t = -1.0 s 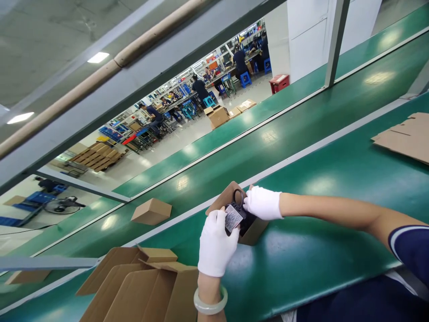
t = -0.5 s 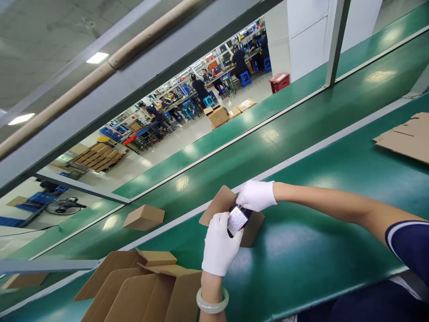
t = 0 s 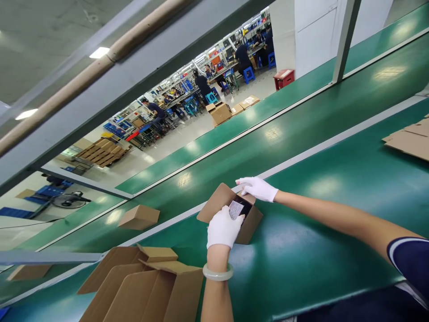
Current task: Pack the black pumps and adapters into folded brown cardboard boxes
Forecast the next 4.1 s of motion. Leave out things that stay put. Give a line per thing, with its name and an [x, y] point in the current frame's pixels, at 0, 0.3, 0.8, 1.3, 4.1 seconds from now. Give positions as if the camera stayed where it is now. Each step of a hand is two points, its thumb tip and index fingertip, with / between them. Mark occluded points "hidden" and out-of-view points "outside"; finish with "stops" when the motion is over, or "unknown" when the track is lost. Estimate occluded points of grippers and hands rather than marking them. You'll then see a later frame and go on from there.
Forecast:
brown cardboard box: [233, 215] [233, 212] [231, 219] [240, 227] hidden
black adapter with white label and cord: [238, 208] [240, 208] [236, 222] hidden hidden
foldable brown cardboard box blank: [411, 140] [411, 140] hidden hidden outside
left hand: [240, 215]/[233, 215] [244, 213]/[234, 214] [210, 236]/[213, 225] [222, 234]/[226, 239] unknown
right hand: [244, 186]/[236, 183] [234, 186]/[231, 197] [236, 210]/[233, 207] [246, 206]/[250, 212] outside

